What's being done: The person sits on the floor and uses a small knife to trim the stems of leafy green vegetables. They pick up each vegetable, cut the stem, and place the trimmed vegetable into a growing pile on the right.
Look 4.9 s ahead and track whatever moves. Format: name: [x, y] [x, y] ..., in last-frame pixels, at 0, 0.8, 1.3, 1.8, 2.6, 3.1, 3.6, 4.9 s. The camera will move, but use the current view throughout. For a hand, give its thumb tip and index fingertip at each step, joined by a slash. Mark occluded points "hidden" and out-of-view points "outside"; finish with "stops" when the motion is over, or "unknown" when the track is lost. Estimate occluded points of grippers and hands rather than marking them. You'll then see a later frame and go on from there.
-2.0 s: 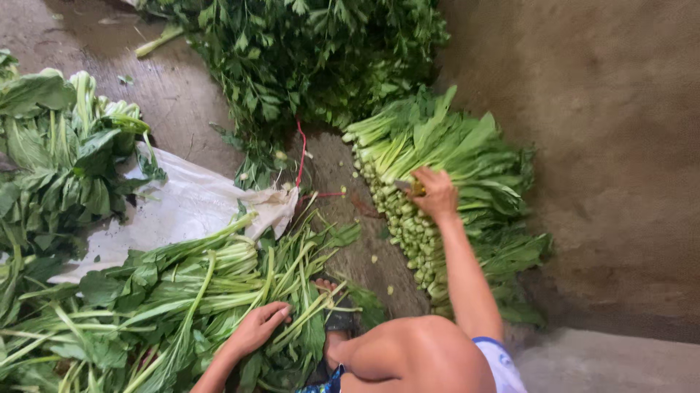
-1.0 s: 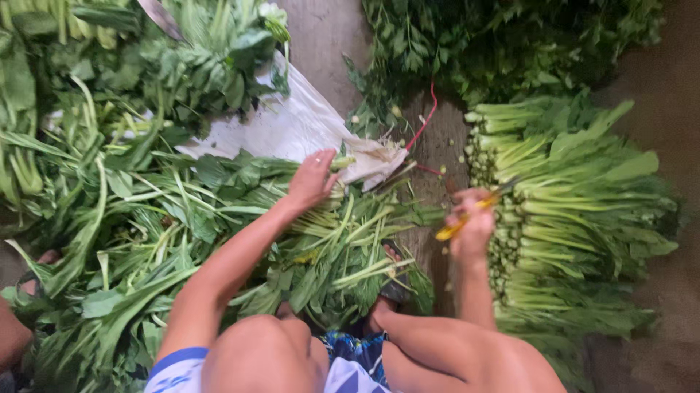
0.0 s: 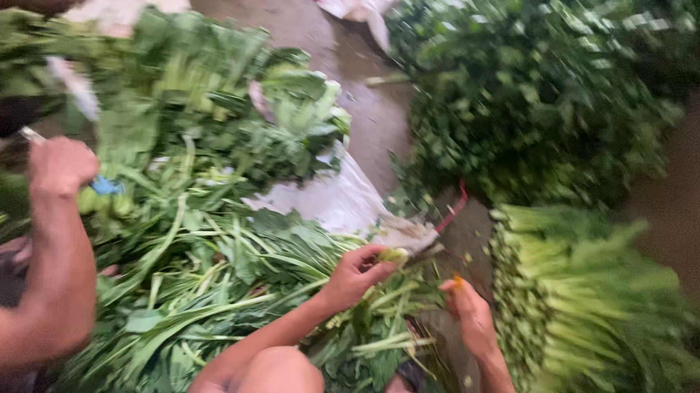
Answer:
yellow utility knife: [457, 284] [425, 301] [448, 313] [616, 342] [532, 312] [518, 314] [495, 311] [426, 317]
bunch of leafy greens: [355, 267] [380, 311] [396, 326] [510, 363] [467, 358] [461, 363] [453, 351] hidden
handful of leafy stalks: hidden hidden hidden [327, 257] [324, 249] [293, 232] [319, 250] [380, 322]
left hand: [390, 269]/[394, 257] [400, 300]/[406, 295] [408, 308]/[414, 306] [391, 324]/[392, 323] [361, 266]/[359, 233] [262, 209]/[253, 197] [315, 253]/[312, 228] [403, 324]/[403, 308]
right hand: [457, 290]/[444, 291] [433, 311]/[434, 317] [425, 322]/[427, 308] [585, 325]/[577, 331] [500, 312]/[501, 317] [489, 314]/[489, 319] [461, 314]/[472, 323] [420, 323]/[434, 317]

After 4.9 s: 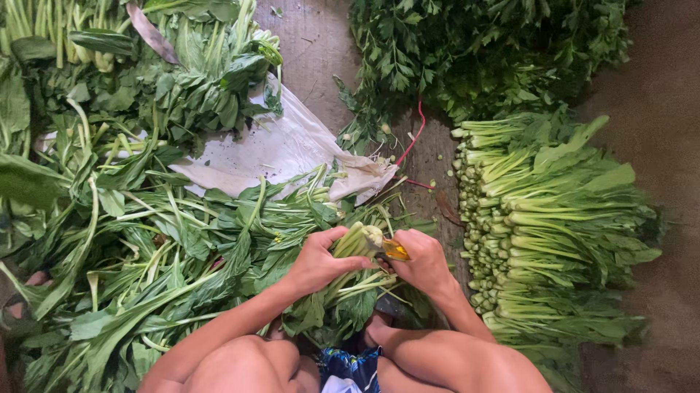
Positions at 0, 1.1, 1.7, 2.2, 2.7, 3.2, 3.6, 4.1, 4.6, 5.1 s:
yellow utility knife: [392, 249] [476, 211] [431, 222] [554, 239] [407, 251] [382, 252] [379, 252] [381, 252] [407, 247] [449, 238]
bunch of leafy greens: hidden [439, 268] [385, 264] [462, 252] [408, 285] [397, 291] [396, 294] [396, 295] [400, 291] [390, 270]
handful of leafy stalks: [341, 267] [328, 259] [332, 266] [328, 272] [334, 275] [331, 278] [332, 278] [334, 277] [340, 273] [338, 265]
left hand: [366, 263]/[365, 247] [332, 225]/[337, 214] [348, 239]/[353, 235] [354, 251]/[357, 250] [357, 264]/[357, 246] [356, 255]/[358, 245] [357, 254]/[358, 243] [355, 254]/[356, 245] [352, 246]/[355, 240] [352, 245]/[358, 230]
right hand: [386, 256]/[399, 247] [446, 209]/[455, 210] [405, 242]/[401, 228] [499, 225]/[513, 222] [389, 255]/[397, 241] [372, 262]/[378, 248] [370, 263]/[375, 249] [370, 263]/[374, 248] [377, 270]/[376, 247] [409, 254]/[416, 242]

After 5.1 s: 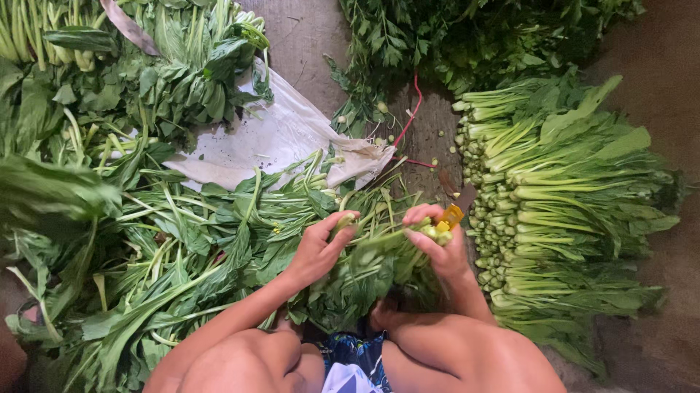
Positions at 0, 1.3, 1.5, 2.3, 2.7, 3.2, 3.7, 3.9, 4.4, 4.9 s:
yellow utility knife: [451, 216] [387, 232] [396, 232] [427, 219] [431, 222] [429, 221] [428, 223] [436, 225] [413, 230] [394, 233]
bunch of leafy greens: [392, 253] [398, 273] [398, 272] [392, 262] [393, 259] [393, 261] [391, 260] [397, 263] [384, 263] [374, 272]
handful of leafy stalks: [337, 251] [347, 262] [342, 254] hidden hidden hidden hidden hidden hidden hidden
leafy green stalk: hidden hidden hidden hidden [286, 188] [208, 228] hidden hidden hidden hidden
thick leafy green stalk: hidden hidden hidden hidden hidden hidden [302, 201] [299, 204] [276, 209] [322, 229]
left hand: [351, 229]/[356, 214] [354, 233]/[362, 241] [345, 224]/[354, 226] [321, 194]/[315, 183] [325, 163]/[308, 150] [193, 223]/[186, 216] [311, 188]/[302, 173] [329, 203]/[318, 184] [302, 201]/[294, 185] [355, 224]/[356, 208]
right hand: [410, 236]/[416, 223] [375, 242]/[379, 226] [377, 243]/[383, 232] [397, 233]/[406, 224] [404, 238]/[410, 229] [403, 238]/[410, 229] [401, 238]/[409, 230] [407, 240]/[414, 232] [391, 244]/[398, 234] [380, 242]/[388, 228]

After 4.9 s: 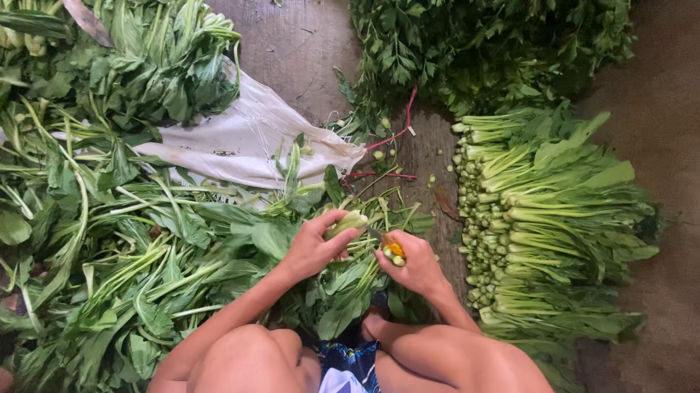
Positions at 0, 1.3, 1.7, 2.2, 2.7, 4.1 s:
yellow utility knife: [392, 247] [397, 228] [399, 231] [415, 234] [472, 232] [514, 243]
bunch of leafy greens: [370, 284] [380, 275] [362, 278] [353, 257] [377, 246] [443, 253]
thick leafy green stalk: [323, 238] [351, 250] hidden hidden hidden hidden
leafy green stalk: hidden hidden hidden [295, 205] [228, 221] [277, 218]
left hand: [356, 236]/[357, 220] [360, 231]/[372, 221] [362, 233]/[371, 226] [316, 206]/[321, 200] [221, 197]/[214, 191] [243, 198]/[239, 177]
right hand: [378, 255]/[386, 242] [367, 251]/[376, 236] [371, 250]/[374, 232] [385, 253]/[387, 238] [434, 248]/[440, 233] [466, 253]/[475, 233]

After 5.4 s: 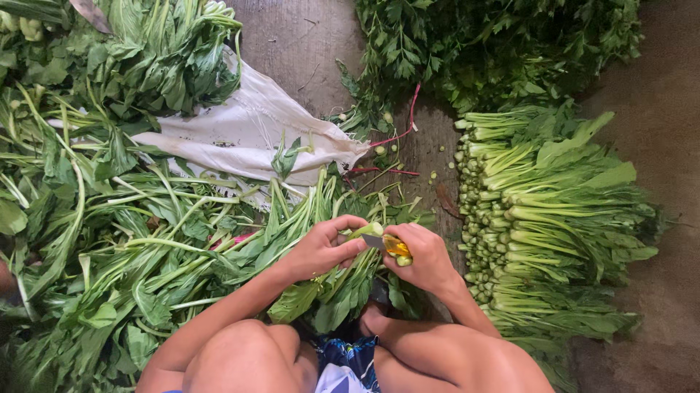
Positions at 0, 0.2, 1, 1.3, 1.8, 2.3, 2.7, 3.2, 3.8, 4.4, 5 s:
yellow utility knife: [392, 246] [392, 247] [426, 225] [426, 230] [515, 267] [678, 323] outside [520, 310] [509, 298] [458, 241] [389, 222]
bunch of leafy greens: [402, 284] [401, 285] [392, 267] [388, 276] [449, 295] [519, 302] [654, 351] [610, 323] [565, 299] [568, 289] [568, 289]
leafy green stalk: [334, 264] [333, 266] [350, 270] hidden hidden hidden hidden hidden hidden hidden hidden
small bunch of leafy greens: hidden hidden hidden hidden hidden hidden hidden hidden hidden [307, 228] [341, 229]
left hand: [364, 245]/[370, 232] [364, 248]/[369, 238] [371, 240]/[375, 231] [384, 242]/[388, 236] [374, 248]/[384, 238] [366, 304]/[371, 294] [368, 301]/[373, 291] [367, 299]/[374, 291] [376, 300]/[381, 278] [334, 182]/[319, 176] [358, 220]/[358, 208]
right hand: [387, 257]/[388, 232] [388, 259]/[388, 234] [389, 249]/[397, 223] [385, 254]/[398, 220] [456, 297]/[458, 262] [618, 334]/[619, 295] outside [533, 321]/[522, 297] [490, 306]/[509, 280] [448, 240]/[445, 229] [392, 224]/[390, 224]

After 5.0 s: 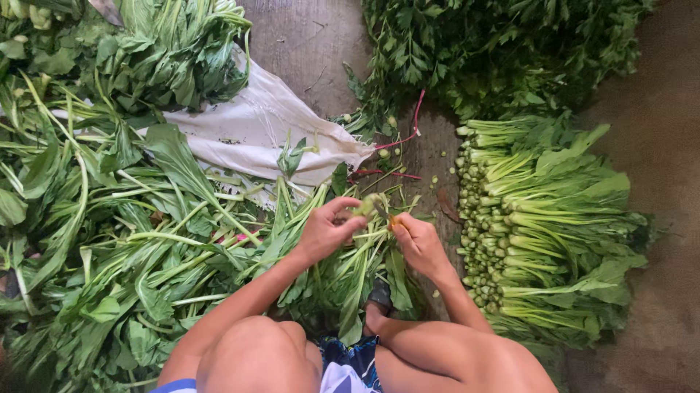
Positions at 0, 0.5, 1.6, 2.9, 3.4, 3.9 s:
yellow utility knife: [393, 224] [393, 225] [403, 226] [416, 231] [395, 227] [428, 224]
small bunch of leafy greens: [345, 229] [351, 236] [365, 248] [405, 262] [404, 270] [419, 268]
leafy green stalk: hidden hidden hidden [338, 227] [355, 237] [345, 234]
left hand: [362, 220]/[362, 209] [364, 231]/[367, 219] [374, 242]/[374, 229] [354, 204]/[354, 190] [370, 223]/[368, 208] [359, 218]/[358, 204]
right hand: [395, 225]/[393, 226] [397, 222]/[396, 233] [390, 233]/[388, 229] [397, 231]/[408, 234] [386, 233]/[395, 228] [403, 234]/[412, 239]

